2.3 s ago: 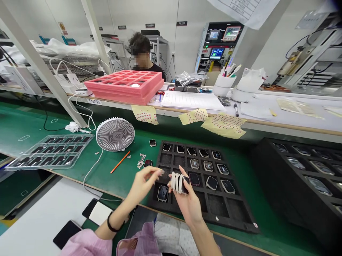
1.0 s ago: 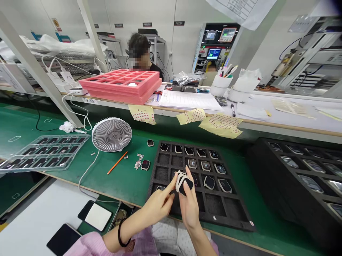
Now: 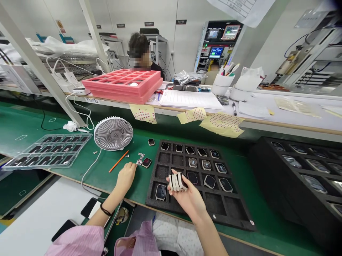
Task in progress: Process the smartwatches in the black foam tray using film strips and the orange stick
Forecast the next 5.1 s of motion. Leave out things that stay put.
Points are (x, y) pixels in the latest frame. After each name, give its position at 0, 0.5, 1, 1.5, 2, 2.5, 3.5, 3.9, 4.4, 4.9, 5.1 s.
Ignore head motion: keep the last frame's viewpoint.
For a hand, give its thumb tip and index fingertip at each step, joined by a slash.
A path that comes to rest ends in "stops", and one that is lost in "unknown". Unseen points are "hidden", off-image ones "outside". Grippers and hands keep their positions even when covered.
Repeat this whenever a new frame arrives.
stack of silver smartwatches: (177, 182) (174, 191) (174, 194) (173, 197) (168, 198) (171, 195) (180, 183) (183, 181) stops
left hand: (135, 166)/(136, 169) (166, 194)/(172, 198) (166, 199)/(171, 200) (168, 202)/(166, 202) (155, 179)/(152, 177) (141, 161)/(139, 163) (176, 182)/(174, 179) (180, 178)/(178, 178) (180, 178)/(179, 168) (179, 175)/(175, 174) (178, 173)/(175, 177)
right hand: (182, 174)/(172, 169) (173, 181)/(164, 184) (173, 184)/(165, 188) (171, 188)/(161, 184) (169, 192)/(162, 182) (173, 188)/(165, 178) (181, 179)/(181, 166) (184, 180)/(189, 166) stops

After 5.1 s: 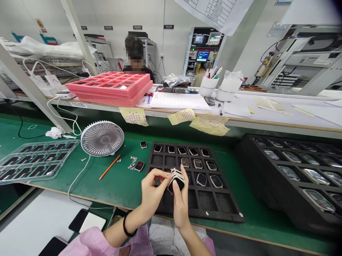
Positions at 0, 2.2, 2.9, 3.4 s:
stack of silver smartwatches: (176, 181) (184, 174) (179, 153) (184, 152)
left hand: (171, 174)/(168, 178) (180, 174)/(187, 166) (184, 162)/(183, 147) (177, 154)/(172, 149)
right hand: (176, 181)/(181, 167) (178, 180)/(191, 158) (177, 154)/(175, 152) (179, 150)/(178, 149)

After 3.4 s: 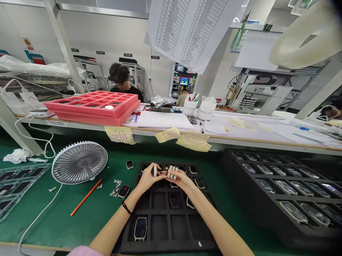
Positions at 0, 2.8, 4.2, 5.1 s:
stack of silver smartwatches: (172, 173) (176, 170) (171, 176) (168, 180)
silver smartwatch: (155, 171) (157, 169) (154, 174) (149, 180)
left hand: (165, 175)/(160, 169) (161, 169)/(160, 163) (158, 173)/(160, 167) (150, 183)/(155, 175)
right hand: (168, 171)/(166, 169) (173, 171)/(171, 168) (167, 176)/(167, 172) (165, 180)/(162, 175)

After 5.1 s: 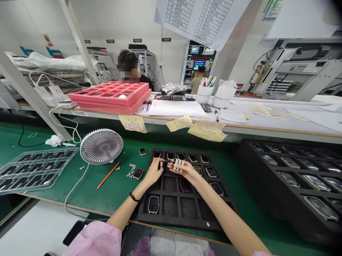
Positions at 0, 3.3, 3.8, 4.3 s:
left hand: (161, 168)/(165, 161) (162, 168)/(159, 162) (162, 167)/(159, 160) (182, 183)/(182, 178)

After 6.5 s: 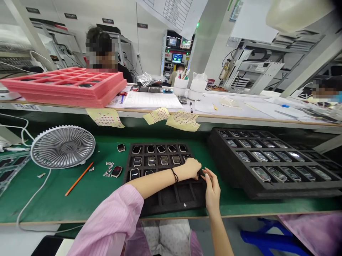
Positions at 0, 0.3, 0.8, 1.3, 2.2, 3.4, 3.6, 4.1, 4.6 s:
stack of purple and silver smartwatches: (200, 173) (185, 165) (134, 198) (134, 202) (138, 195) (148, 187) (148, 186) (150, 188) (150, 188)
left hand: (198, 178)/(197, 171) (189, 173)/(188, 167) (134, 204)/(137, 197) (130, 208)/(139, 197) (139, 201)/(143, 183) (113, 174)/(116, 173) (136, 182)/(138, 181) (102, 176)/(105, 176) (108, 179)/(109, 177)
right hand: (208, 175)/(205, 169) (208, 176)/(206, 170) (205, 176)/(204, 171) (201, 178)/(198, 174) (135, 188)/(136, 180) (152, 180)/(145, 174) (152, 181)/(147, 173) (155, 183)/(152, 172) (154, 183)/(152, 172)

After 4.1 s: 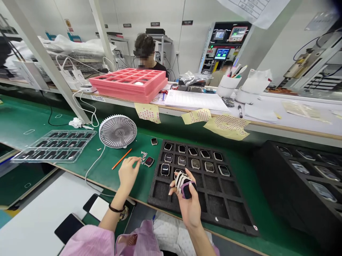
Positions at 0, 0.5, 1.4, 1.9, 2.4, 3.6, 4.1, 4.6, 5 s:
stack of purple and silver smartwatches: (184, 185) (183, 185) (181, 185) (181, 188) (184, 188) (188, 190) (184, 189) (180, 191) (182, 188)
left hand: (140, 160)/(142, 161) (143, 164)/(143, 163) (169, 171)/(170, 171) (173, 173)/(173, 175) (177, 175)/(176, 172) (180, 184)/(184, 178) (179, 191)/(180, 172) (185, 206)/(195, 183) (186, 197)/(191, 180)
right hand: (190, 182)/(186, 170) (188, 181)/(185, 170) (187, 182)/(185, 170) (183, 190)/(184, 176) (186, 188)/(189, 174) (192, 189)/(187, 173) (188, 183)/(179, 170) (180, 183)/(177, 177) (181, 182)/(179, 173)

